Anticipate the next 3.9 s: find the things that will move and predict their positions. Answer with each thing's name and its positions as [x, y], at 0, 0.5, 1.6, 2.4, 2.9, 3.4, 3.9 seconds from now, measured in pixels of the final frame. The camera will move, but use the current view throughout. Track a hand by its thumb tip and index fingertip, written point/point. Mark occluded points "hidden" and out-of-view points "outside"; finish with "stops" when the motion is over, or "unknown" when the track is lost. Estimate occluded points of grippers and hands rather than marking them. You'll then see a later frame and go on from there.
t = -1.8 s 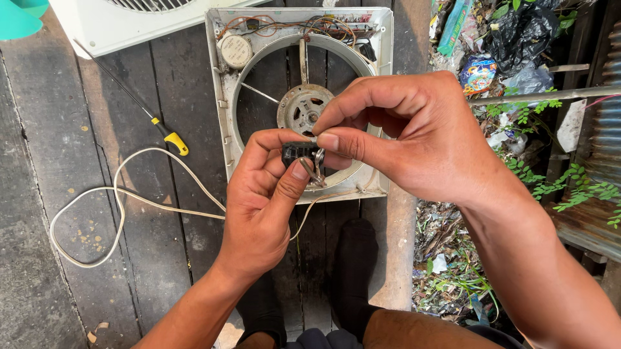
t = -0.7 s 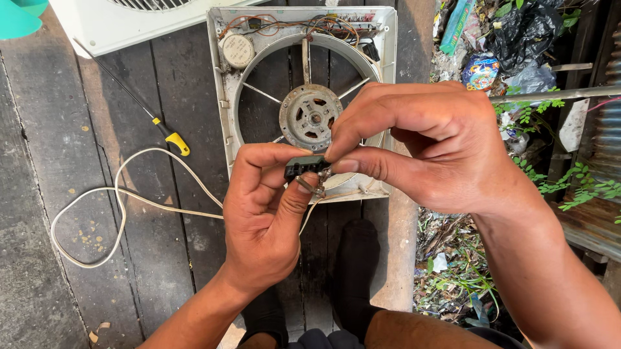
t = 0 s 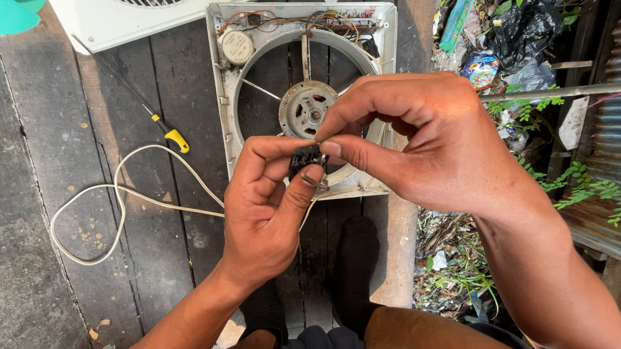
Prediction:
black two-pin plug with white cord: [307, 159] [301, 158] [263, 140] [265, 142] [283, 151] [286, 146] [297, 141]
left hand: [313, 174]/[306, 147] [311, 167]/[306, 146] [269, 145]/[267, 126] [275, 148]/[274, 129] [293, 159]/[289, 137] [292, 161]/[271, 135] [302, 177]/[294, 170]
right hand: [330, 149]/[326, 133] [331, 156]/[317, 136] [288, 168]/[286, 151] [295, 168]/[281, 148] [308, 147]/[298, 130] [309, 146]/[303, 137] [320, 145]/[317, 134]

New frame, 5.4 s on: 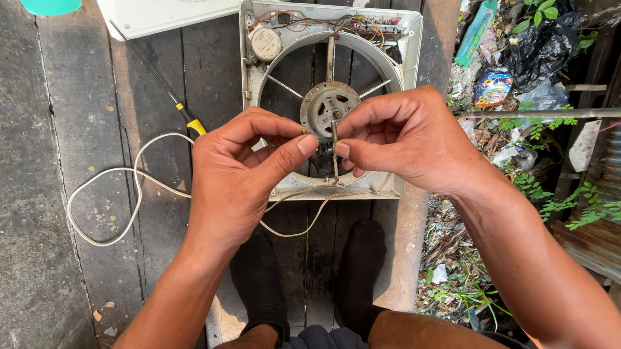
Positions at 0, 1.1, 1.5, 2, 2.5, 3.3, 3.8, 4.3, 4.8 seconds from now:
black two-pin plug with white cord: [324, 151] [325, 146] [322, 149] [323, 152] [325, 137] [315, 136] [314, 135] [320, 142] [323, 141]
left hand: [309, 147]/[304, 135] [307, 137]/[306, 132] [305, 172]/[307, 157] [305, 178]/[309, 161] [301, 169]/[300, 151] [310, 156]/[306, 137] [329, 159]/[322, 145] [309, 156]/[307, 138] [325, 161]/[325, 144]
right hand: [343, 150]/[338, 141] [343, 144]/[339, 139] [343, 145]/[337, 138] [343, 148]/[339, 143] [343, 131]/[339, 125] [332, 131]/[328, 129] [329, 134]/[326, 133] [337, 137]/[335, 131] [338, 141]/[334, 135]

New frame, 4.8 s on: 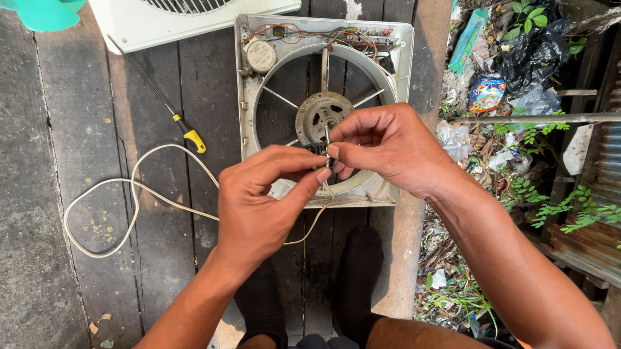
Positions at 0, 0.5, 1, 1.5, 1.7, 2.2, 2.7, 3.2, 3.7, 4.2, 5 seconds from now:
black two-pin plug with white cord: [319, 153] [322, 178] [319, 184] [321, 183] [326, 175] [329, 174] [332, 171] [329, 170] [325, 162] [326, 161] [337, 164]
left hand: [321, 173]/[322, 157] [305, 173]/[305, 157] [305, 165]/[303, 161] [309, 166]/[306, 160] [313, 160]/[313, 151] [317, 157]/[314, 149] [325, 166]/[320, 135] [320, 167]/[323, 157] [314, 160]/[320, 148] [317, 156]/[320, 148] [333, 179]/[332, 156]
right hand: [334, 152]/[330, 146] [339, 172]/[333, 167] [337, 180]/[332, 173] [338, 179]/[332, 169] [342, 171]/[336, 162] [346, 169]/[341, 161] [349, 163]/[343, 158] [345, 162]/[340, 151] [345, 153]/[337, 146] [341, 148]/[324, 117] [336, 141]/[329, 134]

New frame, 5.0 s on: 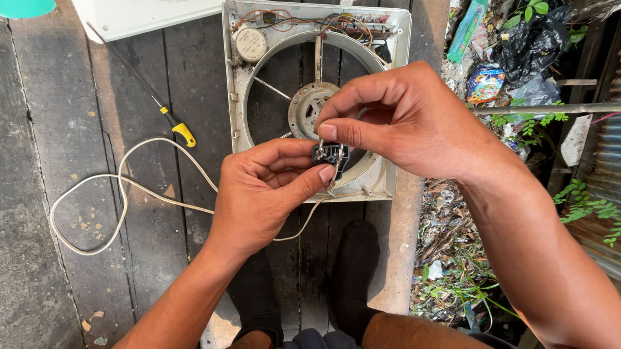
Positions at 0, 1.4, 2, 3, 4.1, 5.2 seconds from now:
black two-pin plug with white cord: [330, 156] [332, 161] [332, 164] [308, 143] [315, 158] [310, 160]
left hand: [326, 172]/[326, 147] [322, 175]/[325, 148] [317, 170]/[321, 152] [297, 153]/[299, 137] [303, 164]/[306, 148] [305, 169]/[311, 152]
right hand: [329, 132]/[321, 124] [326, 145]/[322, 134] [322, 149]/[317, 142] [348, 111]/[340, 109] [349, 183]/[345, 164] [334, 174]/[314, 163]

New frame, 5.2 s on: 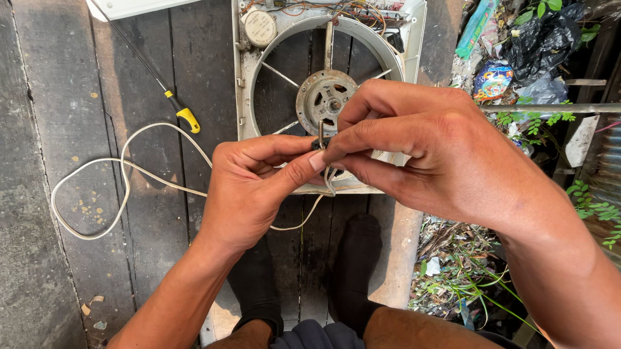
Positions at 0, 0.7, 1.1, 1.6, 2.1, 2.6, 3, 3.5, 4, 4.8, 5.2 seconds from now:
black two-pin plug with white cord: [323, 151] [325, 151] [319, 148] [306, 128] [303, 134] [318, 165] [321, 162] [324, 161] [324, 160] [319, 137] [307, 120]
left hand: [317, 160]/[324, 143] [320, 165]/[325, 144] [315, 156]/[316, 136] [297, 143]/[295, 122] [298, 151]/[294, 129] [316, 178]/[316, 154] [316, 177]/[316, 154] [319, 179]/[316, 152] [319, 178]/[318, 153] [315, 149]/[315, 132] [302, 135]/[298, 116]
right hand: [349, 166]/[329, 154] [340, 160]/[342, 144] [345, 154]/[341, 129] [318, 180]/[325, 166] [326, 177]/[328, 163] [331, 153]/[319, 138] [349, 149]/[343, 140] [344, 147]/[341, 138] [346, 147]/[339, 140] [334, 127]/[326, 118] [328, 144]/[318, 128]

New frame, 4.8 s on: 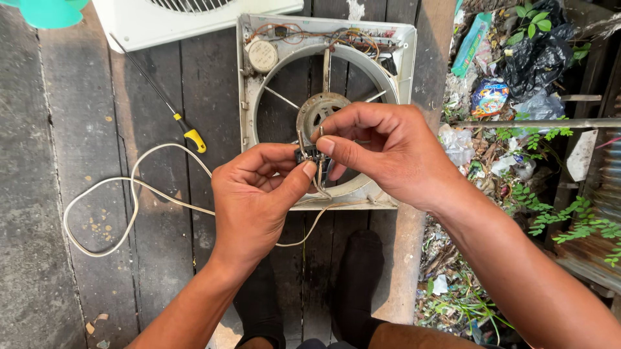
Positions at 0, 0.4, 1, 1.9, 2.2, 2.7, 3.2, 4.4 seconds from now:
black two-pin plug with white cord: [311, 157] [300, 142] [288, 132] [315, 159] stops
left hand: [308, 168]/[307, 152] [295, 155]/[292, 138] [283, 147]/[279, 133] [311, 167]/[312, 157] [312, 164]/[311, 156] [306, 165]/[305, 154] [304, 170]/[306, 154] [306, 172]/[307, 155]
right hand: [324, 147]/[317, 140] [319, 163]/[311, 148] [309, 166]/[307, 166] [334, 163]/[325, 157] [330, 159]/[325, 158] [323, 158]/[317, 157] [317, 160]/[317, 156] [315, 161]/[319, 160]

